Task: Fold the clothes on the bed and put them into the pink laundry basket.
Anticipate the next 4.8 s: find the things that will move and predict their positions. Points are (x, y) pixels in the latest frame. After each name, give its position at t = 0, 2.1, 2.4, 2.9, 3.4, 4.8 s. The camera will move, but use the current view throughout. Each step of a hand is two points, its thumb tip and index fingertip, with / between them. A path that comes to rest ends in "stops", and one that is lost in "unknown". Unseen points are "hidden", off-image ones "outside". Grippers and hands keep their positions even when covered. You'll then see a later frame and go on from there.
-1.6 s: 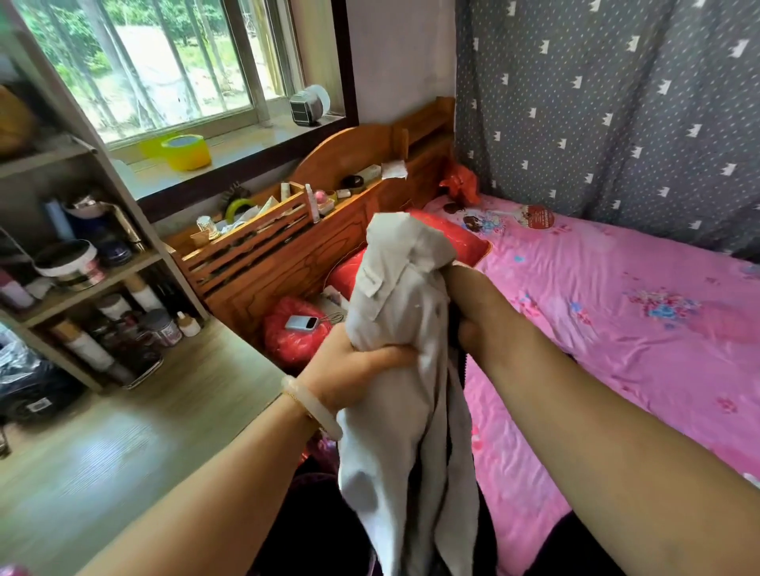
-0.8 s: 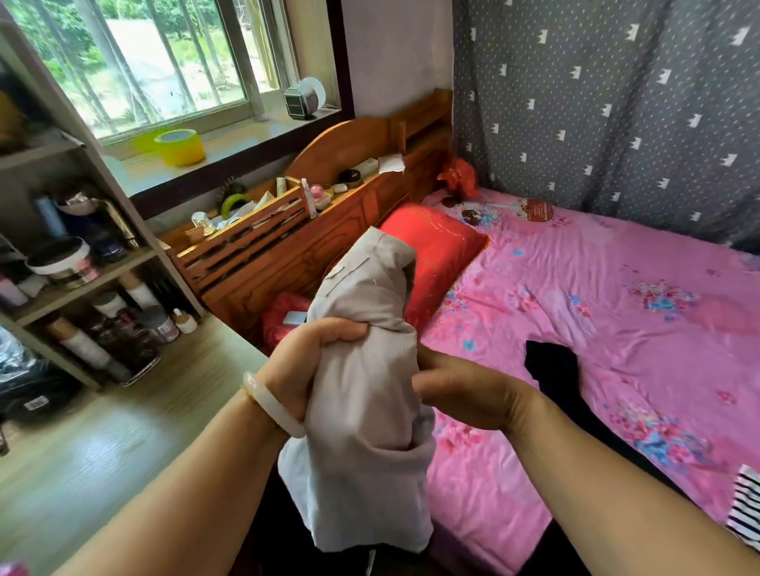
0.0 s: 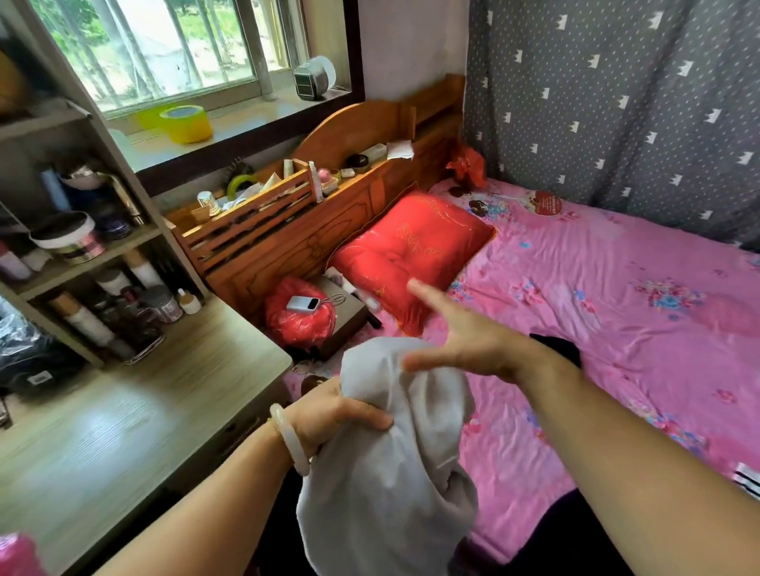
light grey garment: (389, 457) (355, 389) (307, 420) (294, 501) (298, 520) (312, 536)
left hand: (390, 427)/(404, 385) (305, 349)/(327, 358) (252, 380)/(272, 385) (277, 479)/(253, 469) (275, 485)/(257, 494) (320, 552)/(319, 520)
right hand: (394, 365)/(410, 281) (395, 364)/(378, 364) (370, 390)/(363, 389) (348, 477)/(338, 465) (337, 496)/(337, 489) (331, 553)/(329, 518)

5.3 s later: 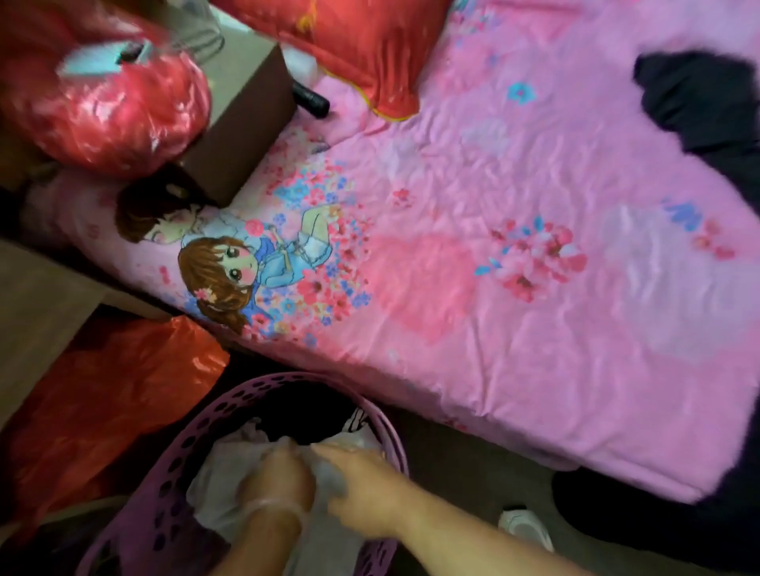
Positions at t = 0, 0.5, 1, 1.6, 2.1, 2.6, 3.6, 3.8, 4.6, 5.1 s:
black trousers: (712, 517) (712, 517) (712, 517) (699, 326) outside (640, 146) outside outside outside (551, 109)
left hand: (302, 457)/(297, 447) (753, 219)/outside outside unknown
right hand: (328, 493)/(309, 441) outside outside outside unknown

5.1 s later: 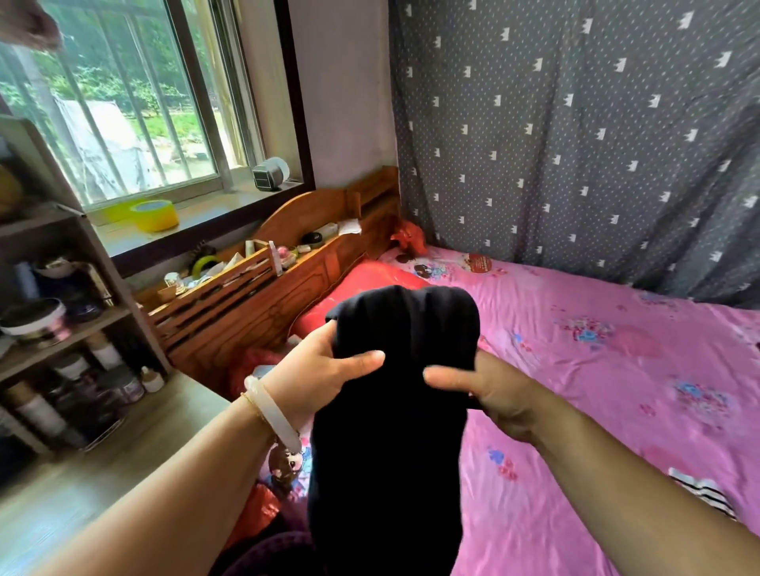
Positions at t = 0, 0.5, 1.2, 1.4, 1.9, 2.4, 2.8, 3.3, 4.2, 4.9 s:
black trousers: (392, 428) (374, 431) (410, 467) (404, 480) (372, 473) (393, 424) (359, 341) (374, 391) (310, 501) outside
left hand: (381, 360)/(384, 326) (363, 337)/(364, 306) (364, 426)/(374, 393) (382, 438)/(386, 413) (384, 391)/(378, 370) (376, 495)/(375, 424) (349, 403)/(332, 387) (317, 379)/(316, 388) (237, 483)/(236, 487) outside
right hand: (419, 377)/(409, 344) (430, 412)/(412, 374) (417, 391)/(409, 379) (425, 392)/(420, 396) (387, 412)/(390, 397) (363, 357)/(359, 358) (374, 310)/(365, 310) (409, 415)/(406, 427) (305, 466)/(307, 457) (309, 546)/(351, 520)

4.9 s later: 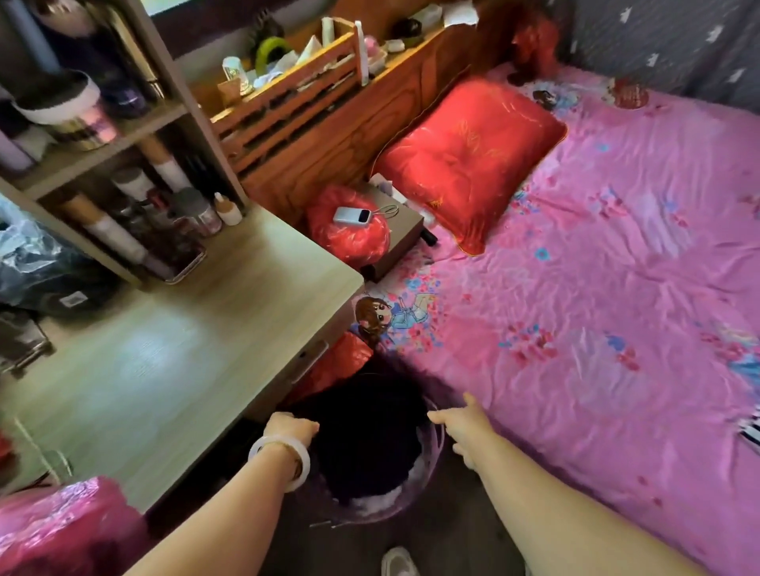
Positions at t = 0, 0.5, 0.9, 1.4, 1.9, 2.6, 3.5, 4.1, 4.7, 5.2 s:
black and white striped top: (750, 430) (750, 430) (750, 430) outside outside (629, 322) (444, 362) (466, 292) (467, 363) (466, 390)
left hand: (316, 425)/(295, 420) (528, 362)/(512, 351) outside outside outside (607, 283)/(610, 216) (470, 304)/(504, 282) (528, 402)/(515, 362) (445, 350)/(441, 319) (435, 368)/(397, 356)
right hand: (424, 414)/(463, 392) (661, 440)/(653, 431) outside outside outside outside (496, 331)/(473, 252) (567, 176)/(522, 154) (599, 273)/(510, 279) (504, 333)/(494, 265)

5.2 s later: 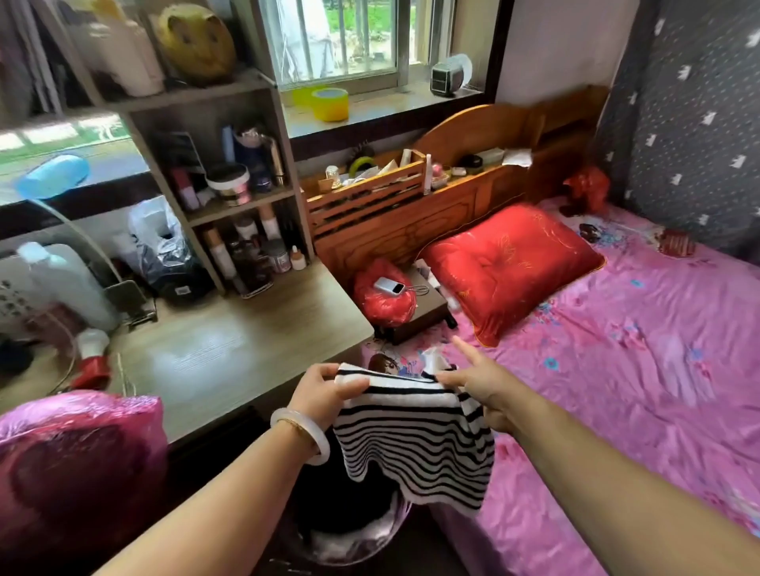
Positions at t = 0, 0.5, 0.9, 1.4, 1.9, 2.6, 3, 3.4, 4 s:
black and white striped top: (416, 433) (378, 410) (391, 392) (384, 445) (357, 437) (339, 450) (343, 485) (347, 485) (337, 499)
left hand: (375, 384)/(359, 375) (336, 374)/(329, 363) (353, 377)/(357, 373) (345, 415)/(338, 395) (309, 447)/(311, 425) (291, 474)/(303, 451) (287, 520)/(289, 515) (337, 495)/(346, 466) (338, 519)/(339, 484)
right hand: (432, 380)/(446, 336) (431, 371)/(422, 360) (416, 338)/(404, 343) (419, 410)/(422, 375) (403, 428)/(395, 409) (381, 477)/(368, 450) (394, 501)/(386, 478) (372, 496)/(355, 466) (362, 509)/(340, 486)

